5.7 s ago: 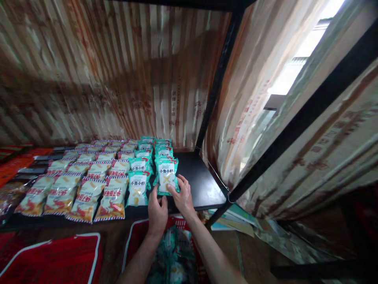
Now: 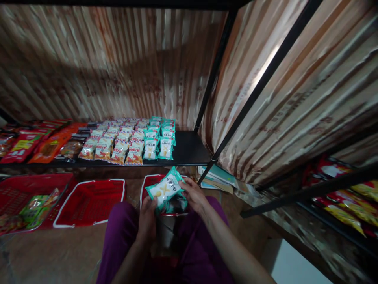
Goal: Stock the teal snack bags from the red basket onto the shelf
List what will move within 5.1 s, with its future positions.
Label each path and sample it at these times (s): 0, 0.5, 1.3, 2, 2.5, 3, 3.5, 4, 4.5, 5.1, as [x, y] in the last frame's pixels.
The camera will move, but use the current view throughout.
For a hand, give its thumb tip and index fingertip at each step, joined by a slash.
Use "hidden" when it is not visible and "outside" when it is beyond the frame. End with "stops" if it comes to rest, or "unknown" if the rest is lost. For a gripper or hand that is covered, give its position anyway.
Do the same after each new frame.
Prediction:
teal snack bag: [166, 189] [168, 183] [172, 192] [165, 176] [167, 178] [170, 174] [169, 173] [167, 173] [170, 175] [168, 177]
left hand: [158, 194]/[158, 192] [165, 197]/[161, 192] [164, 173]/[162, 172] [148, 161]/[146, 163] [150, 168]/[152, 168] [153, 163]/[152, 162] [157, 156]/[159, 159] [156, 154]/[155, 160] [157, 160]/[157, 162] [156, 162]/[158, 162]
right hand: [177, 180]/[181, 181] [178, 164]/[183, 165] [172, 165]/[172, 164] [176, 183]/[177, 180] [177, 185]/[179, 182] [181, 180]/[182, 178] [180, 189]/[172, 188] [179, 191]/[174, 187] [183, 185]/[184, 188] [186, 184]/[189, 184]

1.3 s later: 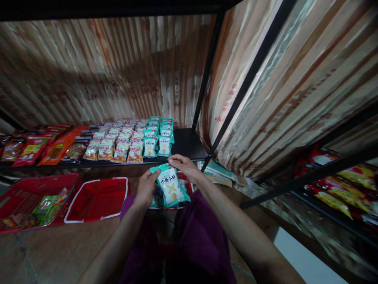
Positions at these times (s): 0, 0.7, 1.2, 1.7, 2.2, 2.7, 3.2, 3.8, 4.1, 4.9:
teal snack bag: [170, 185] [164, 172] [165, 174] [168, 170] [167, 170] [166, 170] [168, 172] [167, 174] [173, 173] [171, 143]
left hand: [162, 170]/[161, 169] [149, 160]/[147, 162] [151, 166]/[152, 167] [153, 162]/[152, 161] [155, 155]/[158, 157] [155, 153]/[155, 159] [157, 159]/[157, 161] [156, 160]/[157, 160] [161, 158]/[163, 157] [172, 143]/[166, 140]
right hand: [169, 162]/[170, 162] [173, 178]/[175, 176] [173, 179]/[176, 177] [178, 176]/[180, 174] [178, 183]/[170, 183] [177, 186]/[173, 182] [180, 180]/[182, 183] [182, 179]/[186, 179] [187, 179]/[193, 179] [182, 150]/[184, 153]

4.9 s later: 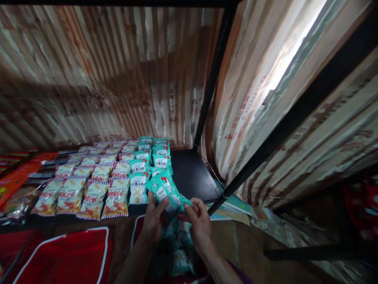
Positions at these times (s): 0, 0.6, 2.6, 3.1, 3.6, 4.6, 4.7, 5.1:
teal snack bag: [167, 195] [167, 181] [194, 176] [190, 180] [191, 182] [187, 181] [187, 179] [184, 178]
left hand: [170, 196]/[159, 184] [164, 182]/[155, 176] [188, 201]/[188, 191] [183, 194]/[180, 188] [181, 194]/[180, 189] [177, 197]/[179, 189] [177, 196]/[178, 188] [177, 196]/[178, 193]
right hand: [186, 204]/[189, 205] [182, 191]/[182, 192] [197, 190]/[200, 181] [196, 187]/[190, 181] [195, 189]/[189, 184] [189, 183]/[186, 184] [189, 182]/[185, 184] [187, 180]/[182, 180]

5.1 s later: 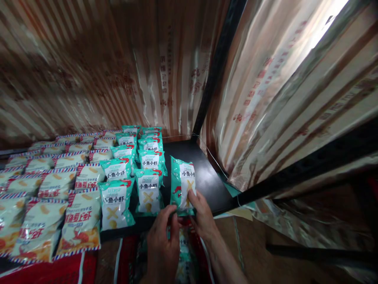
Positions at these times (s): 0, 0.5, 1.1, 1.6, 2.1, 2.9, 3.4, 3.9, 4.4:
left hand: [173, 216]/[174, 209] [171, 213]/[169, 205] [174, 213]/[170, 211] [169, 211]/[165, 209] [170, 209]/[166, 212] [173, 210]/[165, 203] [171, 209]/[164, 203] [176, 214]/[170, 201] [176, 213]/[168, 199]
right hand: [188, 190]/[180, 187] [186, 196]/[181, 182] [188, 202]/[186, 188] [185, 211]/[182, 188] [186, 212]/[181, 189] [185, 217]/[181, 191] [197, 207]/[187, 185] [197, 197]/[190, 185] [194, 198]/[189, 185]

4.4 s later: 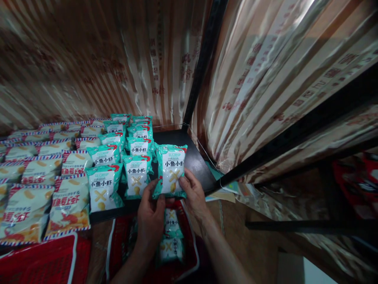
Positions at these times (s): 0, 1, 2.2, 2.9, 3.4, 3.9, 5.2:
teal snack bag: [172, 170] [176, 174] [182, 185] [167, 176] [170, 165] hidden [181, 144]
left hand: [163, 193]/[157, 182] [180, 203]/[165, 177] [175, 199]/[173, 184] [172, 199]/[160, 176] [176, 203]/[175, 180] [170, 196]/[173, 181] [175, 176]/[171, 160]
right hand: [180, 179]/[177, 169] [198, 178]/[185, 172] [188, 171]/[185, 167] [180, 192]/[176, 177] [180, 181]/[181, 166] unknown

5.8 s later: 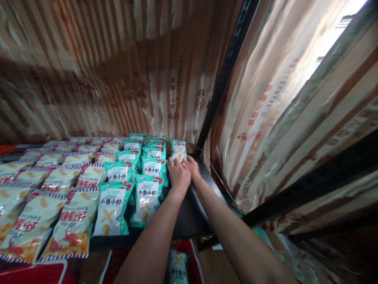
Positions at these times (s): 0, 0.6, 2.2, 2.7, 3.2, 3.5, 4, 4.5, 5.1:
teal snack bag: hidden hidden hidden [172, 283] [175, 278] outside outside outside [155, 262]
teal snack bag: hidden hidden hidden [155, 277] outside outside outside outside [126, 241]
left hand: [182, 163]/[178, 158] [180, 158]/[178, 158] [182, 252]/[194, 243] outside unknown
right hand: [182, 158]/[182, 155] [179, 160]/[178, 156] [193, 177]/[191, 171] outside/[160, 275] [175, 276]/[175, 270] outside/[191, 281] [192, 256]/[190, 241] [169, 275]/[170, 265] outside/[163, 246]

